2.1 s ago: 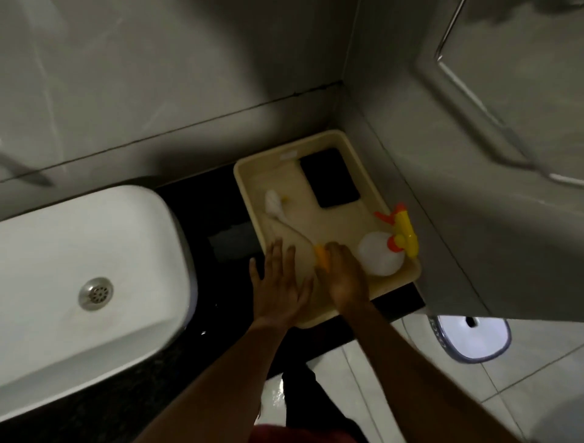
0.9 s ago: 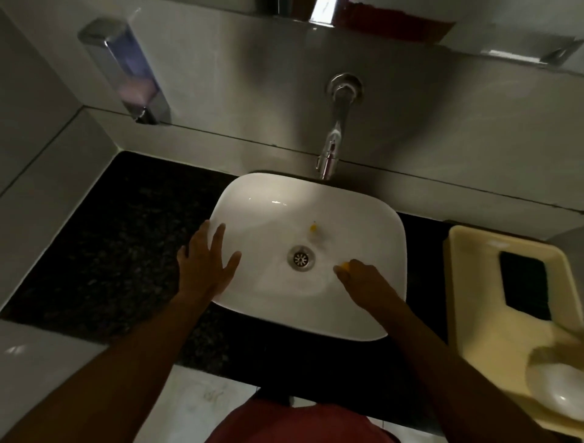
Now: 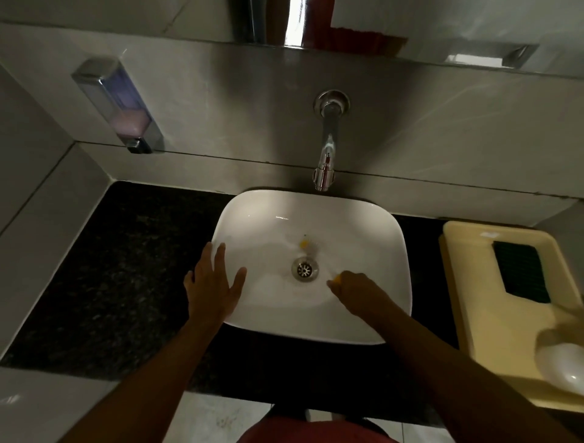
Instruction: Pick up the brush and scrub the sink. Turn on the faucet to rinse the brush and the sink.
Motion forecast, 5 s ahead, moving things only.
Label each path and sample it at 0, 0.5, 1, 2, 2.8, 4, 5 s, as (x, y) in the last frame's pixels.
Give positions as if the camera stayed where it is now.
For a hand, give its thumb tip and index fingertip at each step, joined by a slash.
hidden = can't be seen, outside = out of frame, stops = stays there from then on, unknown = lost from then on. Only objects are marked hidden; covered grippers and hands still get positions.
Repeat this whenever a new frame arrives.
white scrub brush with orange handle: (328, 271) (305, 286) (354, 279) (337, 308) (336, 297) stops
left hand: (242, 268)/(221, 248) (242, 269)/(220, 248) (241, 268)/(217, 247) (255, 260)/(232, 235) (353, 145)/(302, 123) (351, 161)/(326, 121) (355, 164)/(329, 117)
right hand: (329, 283)/(343, 290) (308, 296)/(325, 306) (356, 290)/(375, 292) (336, 321)/(353, 335) (353, 299)/(340, 319) (343, 297)/(338, 318) (343, 294)/(324, 313)

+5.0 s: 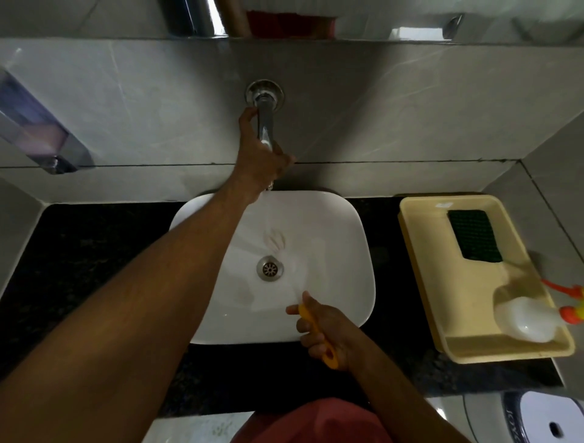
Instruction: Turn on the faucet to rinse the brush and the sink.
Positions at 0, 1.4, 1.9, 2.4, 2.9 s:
white scrub brush with orange handle: (297, 292) (287, 280) (293, 294) (322, 273) (340, 271)
left hand: (295, 158)/(262, 110) (293, 161)/(260, 111) (275, 186)/(272, 173) (296, 171)/(260, 176) (294, 168)/(260, 174)
right hand: (305, 292)/(289, 313) (291, 280)/(285, 300) (298, 292)/(293, 314) (333, 282)/(340, 291) (353, 275)/(356, 278)

